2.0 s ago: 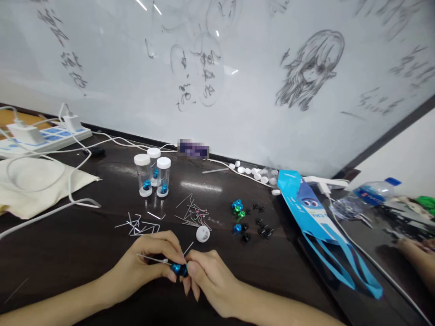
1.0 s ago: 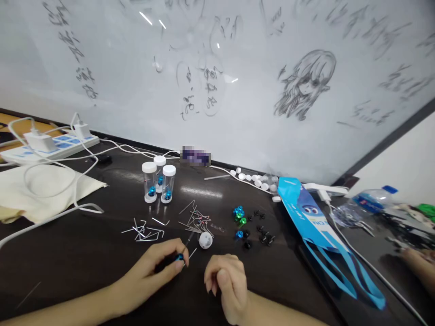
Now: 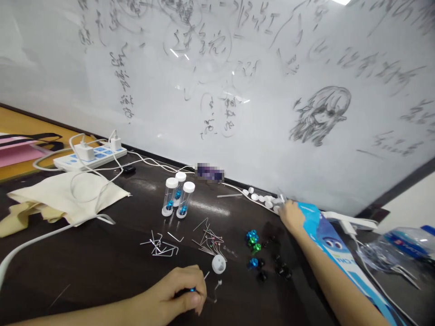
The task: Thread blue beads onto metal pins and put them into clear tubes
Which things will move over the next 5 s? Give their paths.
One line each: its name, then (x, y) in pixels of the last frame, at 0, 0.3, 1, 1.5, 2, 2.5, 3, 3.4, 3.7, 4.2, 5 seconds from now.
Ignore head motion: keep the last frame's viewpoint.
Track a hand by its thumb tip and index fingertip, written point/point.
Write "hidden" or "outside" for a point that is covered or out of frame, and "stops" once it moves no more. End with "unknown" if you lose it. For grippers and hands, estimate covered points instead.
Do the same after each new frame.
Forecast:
blue bead assembly with metal pins: (192, 292) (194, 300) (199, 321) (199, 323) (199, 323) (199, 323) hidden hidden hidden (241, 231) (249, 211)
clear tube with white base: (281, 200) (223, 207) (199, 204) (199, 204) (199, 204) (199, 204) (198, 204) (200, 205) (200, 205) (207, 216) (225, 243)
left hand: (205, 296)/(198, 321) (211, 315)/outside outside (201, 297)/(206, 304) (188, 264)/(196, 272) outside/(209, 308) outside (199, 275)/(191, 304) (207, 277)/(202, 308) (217, 204)/(212, 191) (237, 239)/(231, 219)
right hand: (274, 203)/(278, 198) (226, 201)/(227, 197) (209, 213)/(210, 203) (215, 247)/(211, 256) (204, 278)/(199, 282) (222, 205)/(218, 206) (207, 187)/(204, 189) (210, 261)/(201, 261) (205, 272)/(201, 278) (269, 213)/(258, 221) (306, 202)/(302, 199)

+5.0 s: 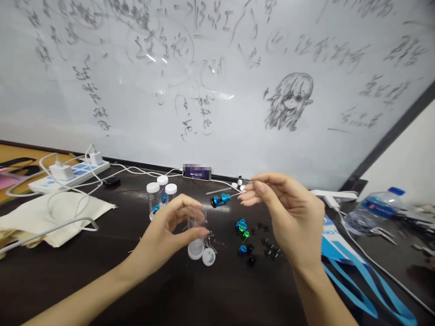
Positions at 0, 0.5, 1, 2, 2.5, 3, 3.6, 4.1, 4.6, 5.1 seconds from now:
blue bead assembly with metal pins: (219, 200) (196, 228) (169, 273) (179, 275) (183, 275) (183, 278) (182, 273) (182, 269) (180, 272) (179, 271)
clear tube with white base: (196, 234) (168, 261) (165, 272) (185, 257) (179, 266) (181, 265) (187, 253) (187, 255) stops
white tube cap: hidden hidden hidden hidden (238, 183) (229, 192) (203, 216) (200, 224) (203, 226) (203, 227)
left hand: (207, 228)/(201, 211) (194, 232)/(199, 219) (199, 239)/(202, 242) (197, 257)/(194, 254) (183, 254)/(191, 261) (189, 246)/(195, 253) (195, 242)/(203, 225) (197, 241)/(202, 236) stops
right hand: (258, 182)/(251, 180) (227, 204)/(208, 203) (216, 239)/(194, 253) (250, 179)/(250, 177) (237, 185)/(239, 182) unknown

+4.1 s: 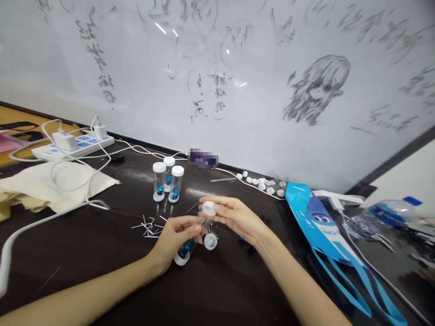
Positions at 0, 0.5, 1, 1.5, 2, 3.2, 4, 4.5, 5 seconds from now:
blue bead assembly with metal pins: (184, 250) (182, 252) (180, 251) (178, 254) (180, 258) (202, 245) (177, 200) hidden hidden
clear tube with white base: (192, 238) (191, 240) (190, 240) (188, 242) (189, 240) (209, 228) (179, 191) (168, 185) (160, 178)
white tube cap: (209, 209) (211, 212) (210, 213) (207, 214) (211, 207) (220, 196) (184, 175) (169, 170) (161, 163)
capped clear tube with blue bead: (159, 181) (159, 181) (159, 181) (159, 181) (159, 181) (159, 181) (157, 180) (153, 177) (141, 169)
capped clear tube with blue bead: (169, 174) (169, 174) (169, 174) (169, 174) (169, 174) (169, 174) (169, 174) (160, 165) (149, 162)
capped clear tube with blue bead: (175, 184) (175, 184) (175, 184) (175, 184) (175, 184) (175, 184) (175, 184) (167, 168) (162, 163)
left hand: (203, 226)/(207, 222) (204, 227)/(210, 226) (205, 227)/(209, 224) (204, 228)/(207, 224) (197, 212)/(215, 224) (208, 222)/(216, 225) (167, 190)/(172, 166) (161, 183)/(165, 164) (148, 174)/(150, 158)
right hand: (213, 207)/(203, 200) (214, 219)/(203, 206) (214, 219)/(201, 209) (211, 220)/(201, 211) (213, 215)/(204, 197) (219, 198)/(213, 189) (177, 188)/(188, 166) (158, 191)/(163, 172) unknown

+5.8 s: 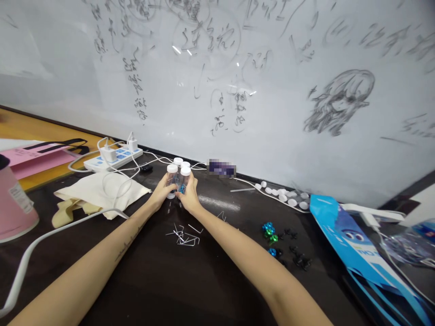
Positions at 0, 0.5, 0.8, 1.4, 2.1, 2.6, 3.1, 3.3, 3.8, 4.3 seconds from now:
bent metal pin with green tip: hidden hidden hidden hidden hidden hidden (222, 258) (220, 264) (217, 273) (229, 288)
left hand: (177, 186)/(179, 171) (175, 184)/(169, 163) (207, 206)/(214, 194) (221, 218)/(222, 224) (214, 221)/(214, 226) (227, 216)/(225, 219) (206, 237)/(208, 239) (190, 242)/(193, 245) (185, 231)/(186, 232) (194, 222)/(194, 231)
right hand: (177, 194)/(190, 169) (193, 195)/(201, 173) (268, 196)/(257, 187) (260, 221)/(259, 218) (237, 235)/(238, 237) (242, 225)/(238, 222) (229, 260)/(232, 268) (228, 267)/(230, 276) (228, 270)/(226, 283) (245, 261)/(228, 244)

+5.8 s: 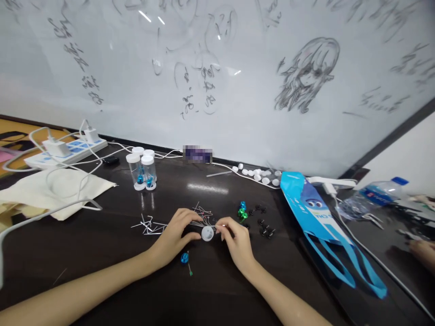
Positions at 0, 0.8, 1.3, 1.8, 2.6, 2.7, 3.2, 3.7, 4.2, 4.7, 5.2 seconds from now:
small metal hex key: (217, 226) (211, 235) stops
left hand: (201, 234)/(205, 224) (208, 242)/(212, 233) (208, 241)/(216, 235) (208, 241)/(215, 233) (206, 240)/(211, 231) stops
right hand: (220, 225)/(216, 231) (218, 234)/(211, 236) (216, 237)/(210, 238) stops

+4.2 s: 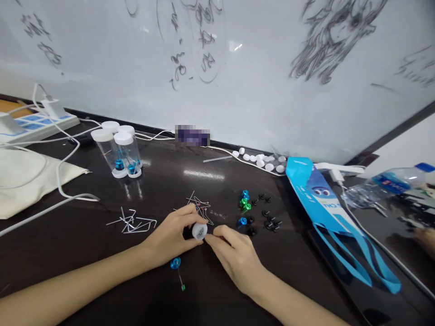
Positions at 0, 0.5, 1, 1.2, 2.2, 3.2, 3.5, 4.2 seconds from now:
blue metallic bead: (175, 263) (175, 263) (175, 263) (175, 263) (175, 263) (175, 263) (175, 263) (176, 235)
bent metal pin with green tip: (181, 279) (181, 279) (181, 279) (181, 279) (181, 279) (181, 279) (181, 279) (173, 205)
small metal hex key: (204, 236) (203, 235) (204, 235) (205, 235) (204, 235) (210, 230) (208, 235) (192, 242)
left hand: (201, 235)/(208, 228) (202, 236)/(208, 228) (202, 238)/(208, 230) (202, 238)/(208, 229) (201, 238)/(208, 229) (195, 242)/(204, 221) (174, 273)/(183, 260) (184, 243)/(184, 235)
right hand: (213, 242)/(205, 240) (212, 240)/(205, 238) (214, 240)/(205, 238) (215, 239)/(206, 237) (214, 240)/(207, 239) (216, 230)/(215, 238) (216, 234)/(214, 242) (205, 242)/(195, 244)

